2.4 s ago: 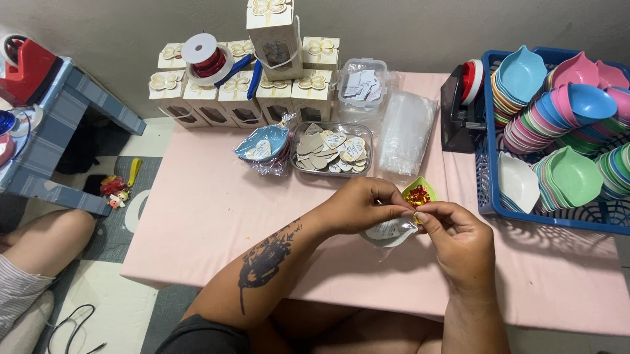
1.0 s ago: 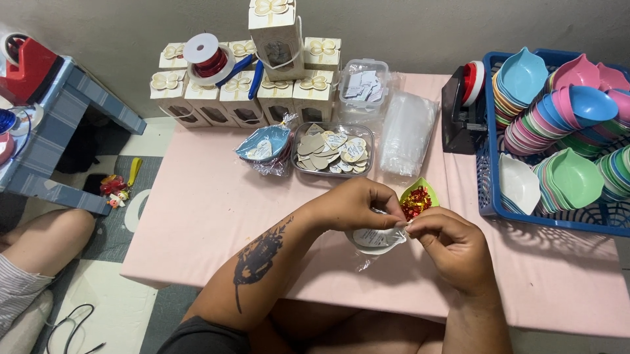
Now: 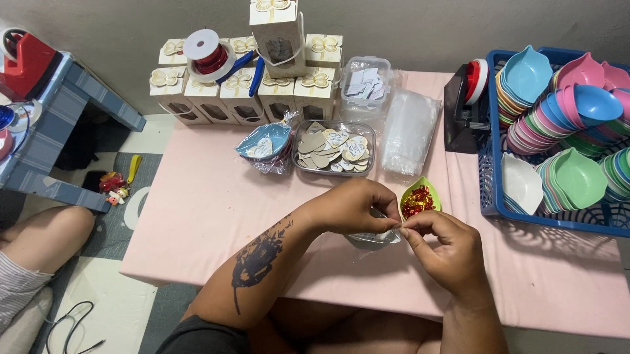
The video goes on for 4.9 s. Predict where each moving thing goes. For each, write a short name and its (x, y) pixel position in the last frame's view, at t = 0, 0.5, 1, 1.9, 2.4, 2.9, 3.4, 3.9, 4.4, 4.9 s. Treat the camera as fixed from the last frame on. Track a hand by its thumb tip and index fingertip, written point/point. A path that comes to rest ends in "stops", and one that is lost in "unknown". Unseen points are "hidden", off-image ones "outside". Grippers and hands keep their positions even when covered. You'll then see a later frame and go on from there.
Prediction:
white leaf-shaped bowl wrapped in clear plastic: (374, 238) (377, 236) (376, 236) (376, 235) (391, 228) (395, 207) (405, 199) (401, 197) (393, 201) (278, 133)
left hand: (396, 226)/(395, 226) (396, 223)/(393, 222) (400, 222)/(399, 221) (403, 223)/(403, 221) (408, 214)/(408, 212) (395, 218)/(400, 192) (411, 207)/(401, 145) (404, 189)/(395, 136) (400, 220)/(404, 179) (284, 142)/(274, 113)
right hand: (404, 231)/(405, 226) (402, 228)/(404, 214) (405, 227)/(407, 219) (406, 227)/(412, 222) (416, 220)/(419, 215) (420, 212)/(420, 204) (448, 209)/(446, 216) (439, 212)/(430, 224) (455, 212)/(438, 206) (429, 214)/(422, 209)

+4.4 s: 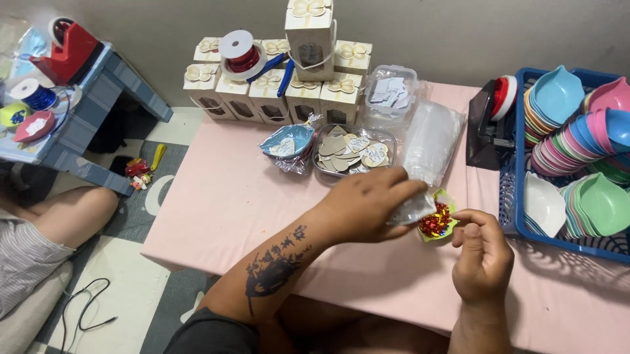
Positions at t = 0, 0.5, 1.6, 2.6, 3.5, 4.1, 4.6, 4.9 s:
white leaf-shaped bowl wrapped in clear plastic: (411, 207) (302, 132) hidden (288, 137) stops
left hand: (417, 227)/(425, 187) (307, 141)/(300, 111) (308, 137)/(304, 126) (411, 195)/(415, 184) (405, 178)/(415, 169) (415, 179)/(419, 163) (415, 167)/(416, 162) (412, 166)/(414, 165)
right hand: (474, 225)/(456, 217) (447, 224)/(440, 219) (438, 223)/(438, 221) (446, 218)/(443, 206) (437, 199)/(444, 178) (443, 159)/(440, 162) (432, 160)/(430, 165) (431, 161)/(430, 167)

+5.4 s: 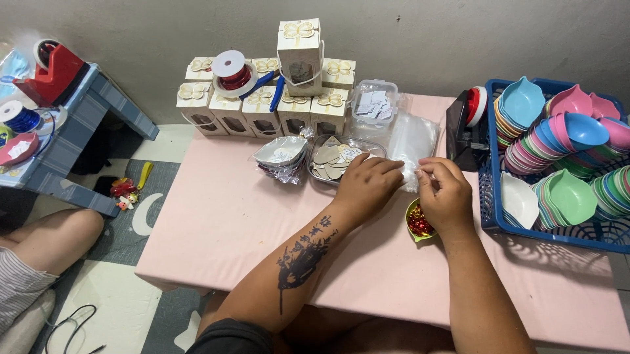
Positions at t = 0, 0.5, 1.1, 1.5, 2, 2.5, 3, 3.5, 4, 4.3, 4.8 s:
white leaf-shaped bowl: (519, 200) (519, 200) (519, 200) (519, 200) (519, 200) (511, 195) (539, 175) (417, 164) (399, 164) (399, 161) (393, 166)
clear plastic bag: (408, 157) (411, 170) (393, 170) (414, 189) (403, 187) (382, 165) (374, 158) (349, 147) (372, 144) (384, 154) (389, 163)
left hand: (399, 182)/(398, 179) (403, 182)/(397, 182) (361, 148)/(359, 149) (411, 195)/(410, 160) (407, 181)/(406, 182) (404, 179)/(407, 186) (396, 167)/(401, 178) (363, 144)/(371, 145) (381, 157)/(380, 151) (409, 180)/(397, 155) (378, 154)/(379, 129)
right hand: (421, 170)/(420, 171) (406, 181)/(408, 169) (449, 179)/(429, 148) (430, 168)/(431, 163) (431, 171)/(437, 157) (514, 188)/(521, 171) (572, 164)/(574, 128) (448, 164)/(450, 177) (422, 167)/(426, 185) (425, 169)/(424, 184) (414, 169)/(415, 175)

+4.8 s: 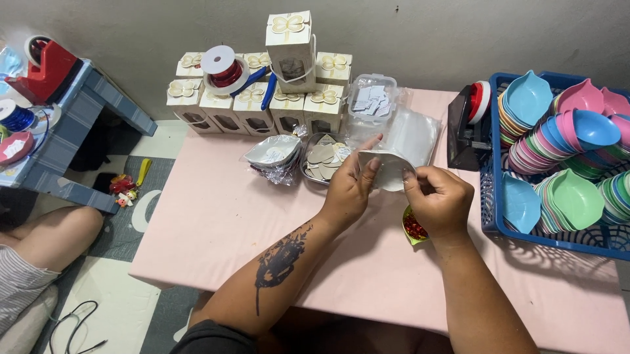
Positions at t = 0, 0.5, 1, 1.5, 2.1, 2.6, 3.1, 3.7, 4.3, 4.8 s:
white leaf-shaped bowl: (388, 170) (381, 154) (400, 150) (377, 173) (354, 166) (324, 144) (337, 149) (342, 151) (358, 164) (373, 180)
clear plastic bag: (384, 166) (381, 160) (398, 156) (382, 171) (370, 161) (343, 134) (353, 140) (358, 145) (375, 166) (385, 180)
heart-shaped paper tag: hidden hidden hidden hidden hidden (361, 167) (364, 171) (369, 176) (414, 152) (393, 177)
left hand: (372, 158)/(374, 131) (365, 159)/(378, 153) (375, 183)/(387, 144) (352, 167)/(362, 157) (350, 160)/(353, 141) (310, 143)/(308, 125) (323, 147)/(322, 130) (328, 149)/(327, 132) (342, 156)/(351, 140) (358, 169)/(368, 164)
right hand: (411, 172)/(411, 178) (416, 169)/(414, 166) (436, 156)/(433, 161) (410, 166)/(410, 171) (419, 170)/(413, 159) (361, 196)/(359, 187) (372, 181)/(368, 182) (370, 185)/(374, 190) (429, 162)/(429, 150) (416, 164)/(414, 162)

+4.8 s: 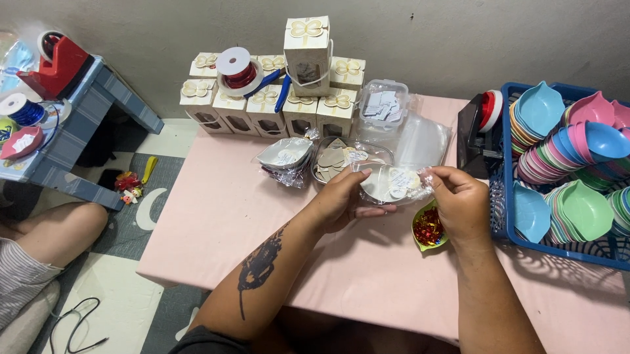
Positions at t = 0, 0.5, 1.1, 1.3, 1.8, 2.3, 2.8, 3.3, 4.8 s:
white leaf-shaped bowl: (385, 185) (381, 183) (384, 184) (381, 192) (381, 196) (370, 191) (376, 196) (370, 199) (376, 202)
clear plastic bag: (396, 185) (388, 184) (390, 185) (386, 191) (387, 192) (383, 187) (381, 195) stops
heart-shaped paper tag: (404, 182) (379, 180) (381, 181) hidden hidden hidden hidden hidden hidden
left hand: (370, 173)/(379, 168) (370, 172)/(378, 157) (401, 210)/(375, 145) (394, 215)/(380, 155) (381, 210)/(380, 176) (375, 202)/(372, 168) (377, 209)/(379, 180) (382, 206)/(372, 189) (385, 208)/(379, 185)
right hand: (429, 170)/(426, 167) (412, 178)/(407, 175) (414, 175)/(410, 174) (399, 184)/(395, 184) (397, 188)/(398, 191) (405, 189)/(401, 191) (392, 192)/(387, 188) (385, 221)/(387, 183) (396, 190)/(395, 186)

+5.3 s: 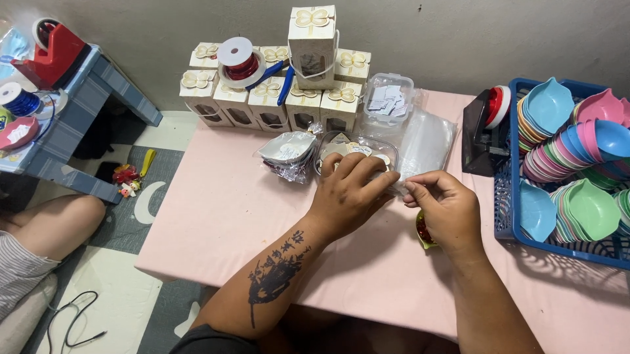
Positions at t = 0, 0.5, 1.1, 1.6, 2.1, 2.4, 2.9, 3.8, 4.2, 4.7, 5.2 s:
white leaf-shaped bowl: (386, 188) (380, 197) (382, 195) (383, 197) (388, 194) (368, 199) (377, 203) (377, 222) (379, 225) (367, 233) (365, 238)
clear plastic bag: (396, 188) (385, 196) (387, 194) (388, 195) (394, 193) (378, 198) (382, 203) (380, 221) (382, 223) (369, 239) (366, 243)
left hand: (392, 192)/(394, 176) (396, 206)/(404, 180) (392, 204)/(396, 179) (391, 202)/(396, 181) (395, 199)/(397, 182) (392, 196)/(391, 192) (397, 215)/(392, 190) (397, 210)/(394, 205) (393, 213)/(395, 210) (394, 214)/(398, 219) (393, 227)/(396, 226)
right hand: (410, 181)/(410, 180) (400, 195)/(398, 197) (400, 191)/(400, 188) (403, 189)/(403, 187) (408, 184)/(408, 184) (406, 192)/(409, 191) (398, 196)/(399, 200) (401, 201)/(403, 194) (399, 203)/(402, 196) (400, 211)/(396, 182) (399, 214)/(399, 213)

